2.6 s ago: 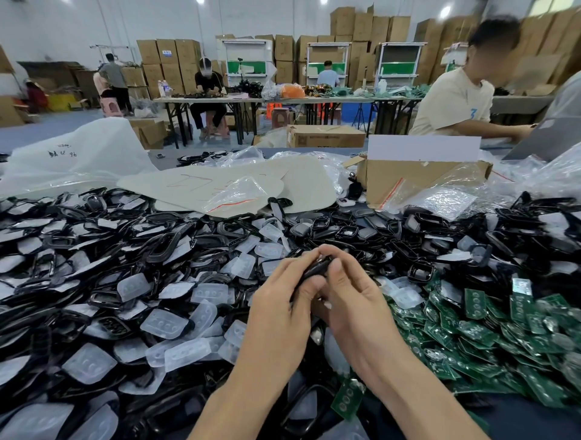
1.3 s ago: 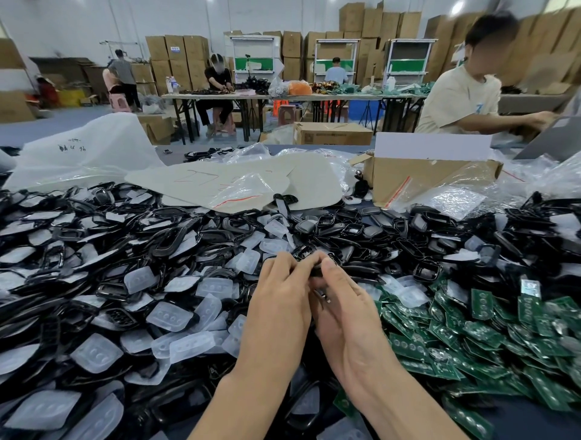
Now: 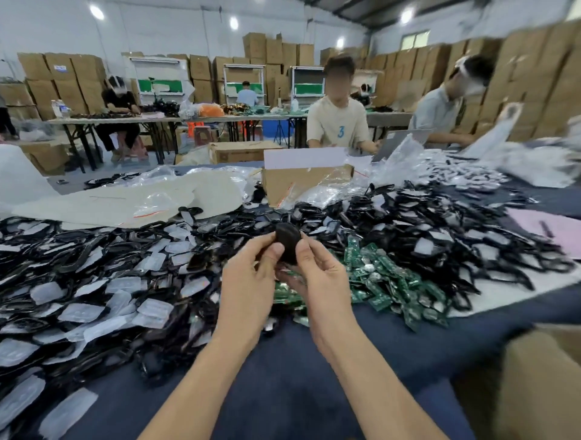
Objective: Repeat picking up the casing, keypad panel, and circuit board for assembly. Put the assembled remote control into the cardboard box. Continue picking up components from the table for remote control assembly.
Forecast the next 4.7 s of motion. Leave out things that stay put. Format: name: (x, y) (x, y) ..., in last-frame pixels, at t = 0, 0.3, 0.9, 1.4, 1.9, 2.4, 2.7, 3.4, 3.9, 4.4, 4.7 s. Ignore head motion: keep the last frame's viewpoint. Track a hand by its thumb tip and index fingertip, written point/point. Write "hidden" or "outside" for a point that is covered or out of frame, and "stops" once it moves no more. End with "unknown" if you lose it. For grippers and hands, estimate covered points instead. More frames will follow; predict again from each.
black assembled remote control: (288, 241) (472, 256) outside outside hidden hidden hidden hidden hidden hidden hidden
green circuit board: hidden hidden hidden hidden hidden hidden hidden (225, 254) (179, 254) (183, 252) (174, 251)
black remote casing half: hidden hidden hidden hidden hidden hidden hidden hidden hidden (222, 241) (241, 234)
green circuit board: hidden hidden hidden hidden hidden hidden hidden hidden (196, 268) (200, 279) (200, 279)
black casing with shiny rim: hidden hidden hidden hidden hidden hidden hidden (206, 258) (174, 270) (176, 262) (172, 259)
left hand: (279, 243)/(287, 235) (449, 249)/(460, 238) outside outside outside (292, 313)/(284, 272) (293, 289)/(298, 260) (228, 256)/(230, 245) (176, 256)/(181, 244) (189, 255)/(192, 243) (188, 253)/(185, 236)
right hand: (296, 242)/(285, 236) (488, 260)/(482, 250) outside outside outside (317, 229)/(317, 216) (257, 191)/(263, 176) (241, 211)/(235, 204) (194, 263)/(215, 245) (218, 233)/(222, 234) (239, 227)/(238, 229)

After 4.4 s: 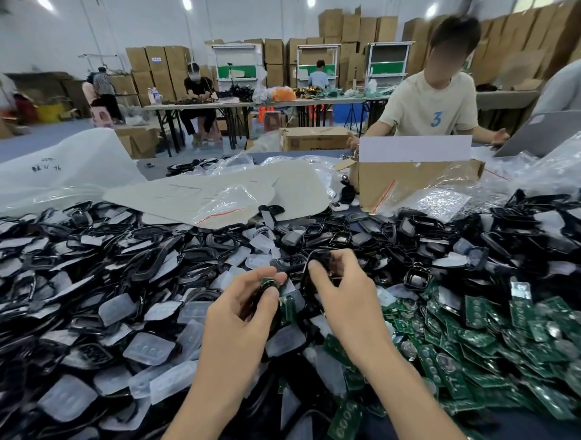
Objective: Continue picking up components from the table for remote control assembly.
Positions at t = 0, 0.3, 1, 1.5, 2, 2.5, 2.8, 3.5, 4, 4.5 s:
green circuit board: (268, 286) (255, 282) (229, 272) (236, 273) (255, 277) (258, 277) (264, 279) (262, 278) (261, 277) (266, 279)
black remote casing half: (317, 270) (342, 259) (301, 259) (307, 257) (326, 262) (276, 271) (272, 272) (267, 273) stops
left hand: (275, 289)/(280, 274) (273, 286)/(272, 264) (241, 273)/(233, 257) (239, 273)/(258, 257) (262, 281)/(262, 267) (251, 276)/(247, 268) (256, 279)/(252, 271) (258, 277)/(252, 273) (259, 278)/(245, 270) (261, 279)/(256, 276)
right hand: (312, 258)/(318, 260) (340, 250)/(336, 251) (298, 271)/(292, 256) (298, 268)/(301, 263) (323, 252)/(312, 247) (269, 286)/(259, 257) (267, 290)/(262, 257) (264, 286)/(250, 261) (260, 287)/(249, 264) (267, 282)/(258, 270)

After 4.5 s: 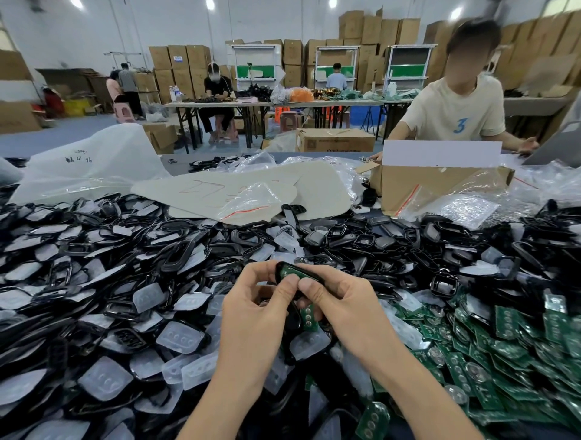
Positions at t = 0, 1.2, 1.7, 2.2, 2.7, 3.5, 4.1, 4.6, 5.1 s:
green circuit board: (298, 276) (302, 279) (354, 254) (338, 276) (331, 298) hidden hidden hidden hidden
black remote casing half: (299, 273) (303, 276) (358, 254) (345, 276) (333, 300) hidden hidden hidden hidden
black casing half with translucent keypad: hidden hidden hidden hidden hidden hidden hidden (232, 221) (294, 254)
left hand: (293, 276)/(288, 272) (291, 279)/(293, 273) (281, 273)/(290, 262) (281, 272)/(292, 262) (288, 277)/(298, 268) (203, 233)/(212, 228) (215, 248)/(241, 233) (220, 221)/(231, 212) (284, 259)/(301, 245)
right hand: (298, 280)/(291, 266) (298, 286)/(292, 274) (347, 257)/(345, 244) (342, 266)/(337, 268) (337, 274)/(331, 273) (294, 221)/(289, 212) (294, 222)/(287, 214) (294, 219)/(285, 210) (305, 252)/(293, 247)

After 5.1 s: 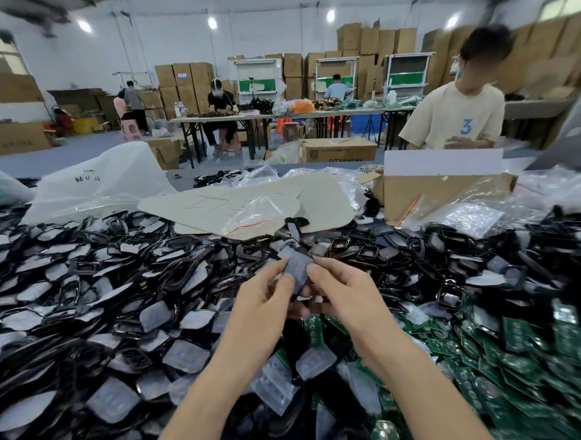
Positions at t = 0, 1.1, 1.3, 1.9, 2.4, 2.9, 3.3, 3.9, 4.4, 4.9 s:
black casing half with translucent keypad: (297, 270) (303, 287) (311, 288) (314, 285) (317, 287) (319, 289) (328, 296) (325, 313) (336, 301) (330, 303)
left hand: (288, 275)/(304, 261) (300, 291)/(308, 300) (300, 292)/(307, 296) (296, 291)/(300, 288) (299, 292)/(304, 293) (301, 293)/(308, 294) (307, 299)/(319, 294) (301, 303)/(321, 292) (322, 323)/(339, 310) (308, 293)/(310, 285)
right hand: (308, 268)/(296, 263) (310, 284)/(303, 281) (310, 285)/(306, 285) (316, 277)/(315, 277) (315, 278)/(313, 280) (320, 280)/(305, 281) (312, 292)/(312, 289) (305, 301)/(309, 299) (320, 286)/(334, 293) (313, 288)/(329, 294)

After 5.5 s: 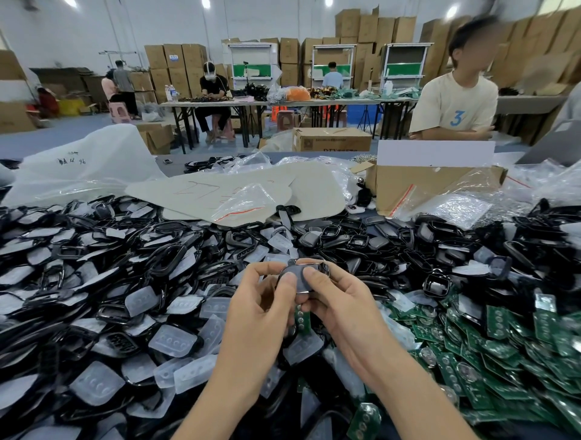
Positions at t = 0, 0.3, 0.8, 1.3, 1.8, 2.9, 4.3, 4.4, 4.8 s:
green circuit board: hidden hidden hidden (329, 311) (329, 311) (346, 269) (307, 299) (318, 293) (311, 307)
black remote casing half: hidden hidden hidden (330, 315) (330, 315) (345, 274) (311, 300) (326, 292) (324, 299)
black casing half with translucent keypad: (301, 278) (303, 278) (303, 275) (295, 275) (287, 276) (284, 277) (269, 271) (283, 276) (294, 284)
left hand: (289, 275)/(289, 274) (288, 274)/(290, 281) (284, 277)/(287, 280) (279, 278)/(278, 279) (269, 277)/(270, 279) (264, 272)/(269, 267) (273, 274)/(273, 260) (289, 282)/(280, 263) (301, 297)/(294, 275)
right hand: (302, 271)/(289, 267) (306, 269)/(292, 266) (307, 269)/(293, 268) (338, 292)/(334, 300) (362, 396)/(356, 390) (339, 268)/(332, 273) (303, 298)/(296, 285) (307, 289)/(298, 282) (303, 293)/(297, 304)

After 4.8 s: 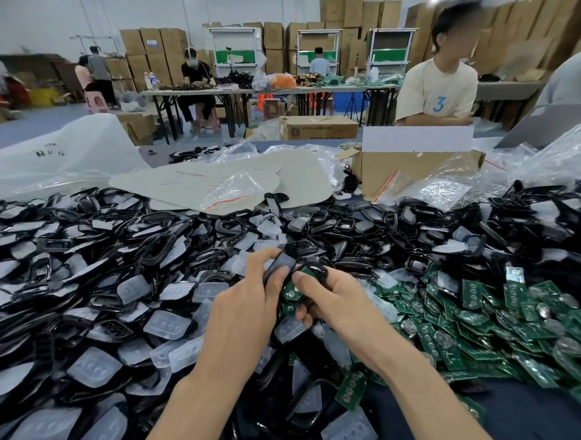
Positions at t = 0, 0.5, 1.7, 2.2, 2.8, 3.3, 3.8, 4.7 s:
black remote casing half: (310, 277) (307, 277) (303, 275) (301, 275) (309, 271) (308, 272) (311, 265) (298, 270)
black casing half with translucent keypad: (281, 265) (285, 267) (298, 269) (298, 270) (307, 266) (306, 267) (312, 259) (298, 265)
left hand: (288, 276)/(281, 257) (288, 276)/(282, 256) (305, 284)/(304, 269) (304, 284)/(302, 273) (301, 281)/(299, 274) (306, 282)/(300, 277) (292, 266)/(310, 280) (282, 267)/(284, 266)
right hand: (291, 273)/(285, 283) (285, 278)/(283, 288) (311, 252)/(288, 262) (310, 253)/(289, 262) (318, 252)/(300, 273) (316, 253)/(293, 268) (306, 254)/(293, 246) (303, 266)/(300, 259)

